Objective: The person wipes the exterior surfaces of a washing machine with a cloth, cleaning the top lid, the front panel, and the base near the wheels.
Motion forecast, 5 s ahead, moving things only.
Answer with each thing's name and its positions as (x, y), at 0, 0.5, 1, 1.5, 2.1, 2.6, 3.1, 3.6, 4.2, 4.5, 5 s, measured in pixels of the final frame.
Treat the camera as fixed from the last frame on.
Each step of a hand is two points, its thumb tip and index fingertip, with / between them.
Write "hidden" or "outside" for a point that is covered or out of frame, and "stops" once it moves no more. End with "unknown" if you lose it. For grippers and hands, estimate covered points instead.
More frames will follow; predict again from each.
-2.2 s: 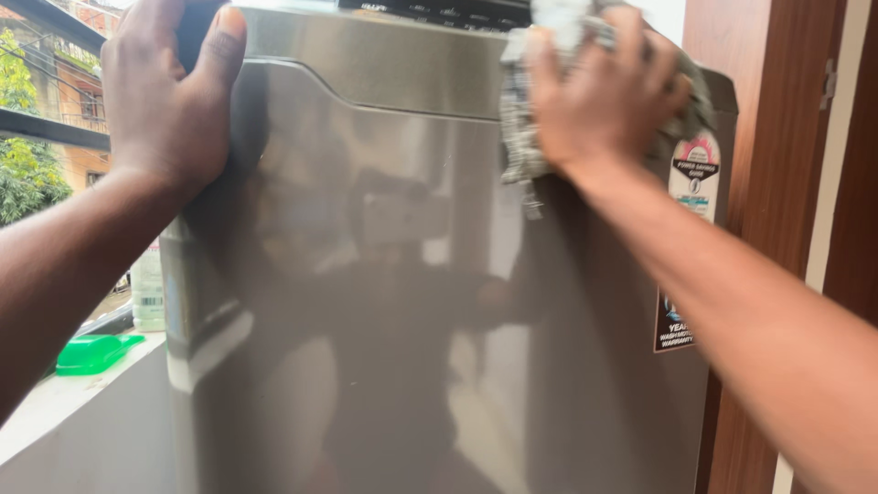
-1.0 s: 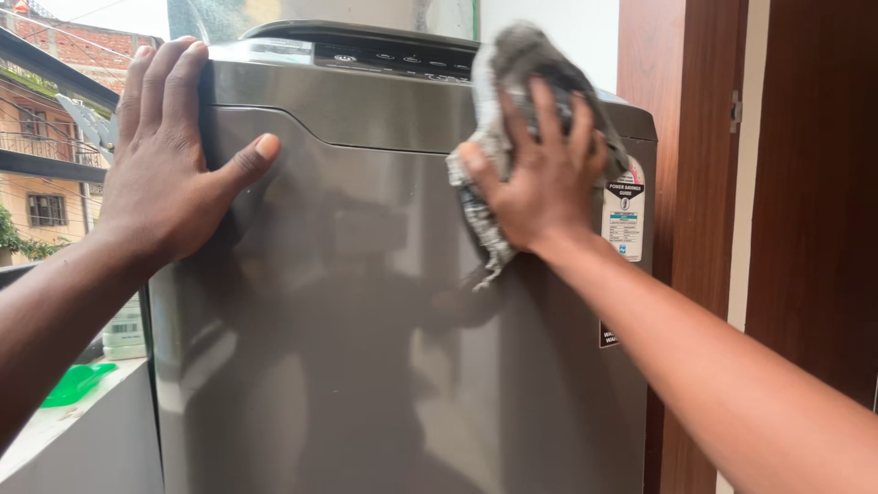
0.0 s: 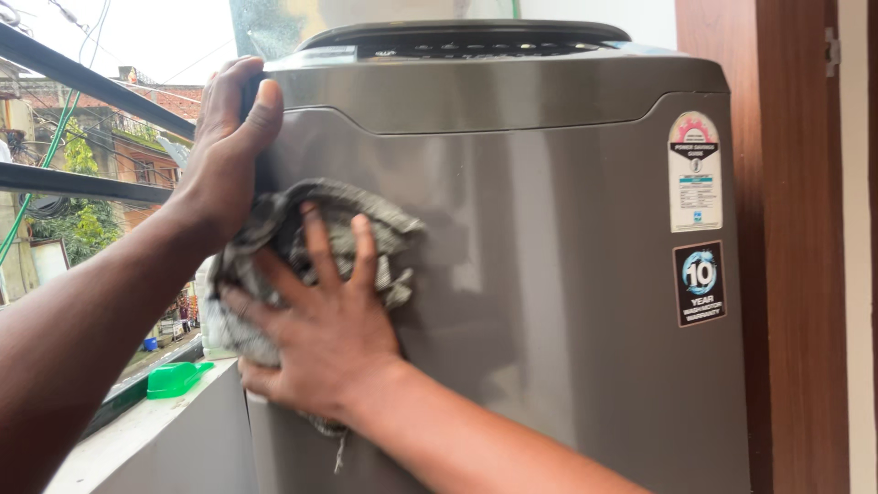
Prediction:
grey checked cloth: (310, 288) (546, 255) (674, 271) (371, 359) (691, 339) (390, 404) (622, 397) (555, 380) (476, 465) (694, 428) (647, 379)
left hand: (272, 91)/(258, 60) (307, 248)/(256, 178) (334, 340)/(272, 272) (298, 348)/(252, 285) (314, 409)/(261, 351) (307, 458)/(267, 391) (326, 489)/(287, 423) outside/(255, 424) outside/(264, 440) outside/(269, 437) outside/(270, 442)
right hand: (251, 374)/(236, 295) (477, 316)/(480, 238) (605, 269)/(661, 217) (335, 422)/(311, 347) (637, 336)/(685, 295) (325, 462)/(318, 399) (556, 424)/(587, 358) (488, 399)/(521, 348) outside/(411, 467) (632, 459)/(678, 386) (583, 376)/(634, 345)

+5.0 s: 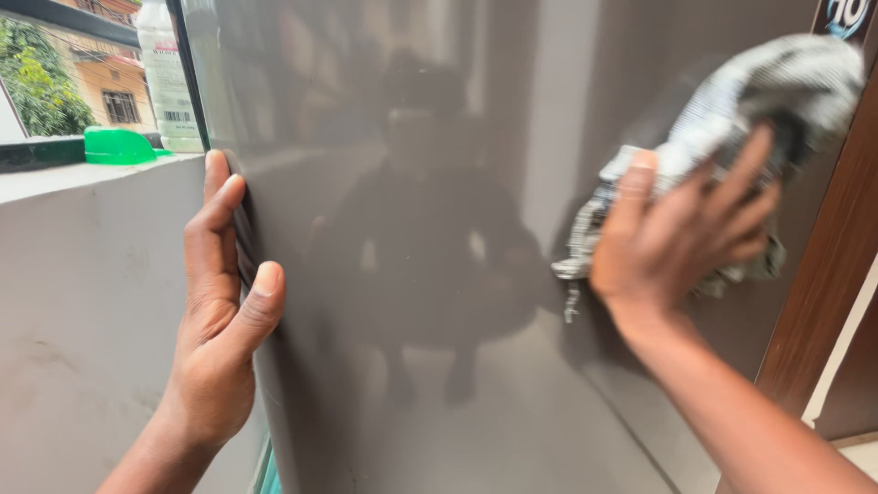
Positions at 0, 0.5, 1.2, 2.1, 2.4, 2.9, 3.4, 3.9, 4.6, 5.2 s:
grey checked cloth: (720, 165) (375, 298) (654, 324) (351, 413) (425, 413) (647, 376) (708, 435) (536, 348) outside (654, 462)
left hand: (272, 268)/(235, 176) (242, 260)/(246, 213) (199, 404)/(161, 338) (272, 380)/(252, 319) (320, 407)/(274, 336) (350, 399)/(279, 344) (351, 407)/(268, 357) (258, 418)/(260, 360) (321, 469)/(266, 407) (325, 462)/(264, 408)
right hand: (639, 159)/(708, 131) (309, 388)/(283, 321) (597, 349)/(655, 287) outside/(288, 455) (379, 485)/(359, 428) (580, 417)/(613, 349) (701, 413)/(741, 415) (459, 385)/(485, 325) outside outside/(595, 474)

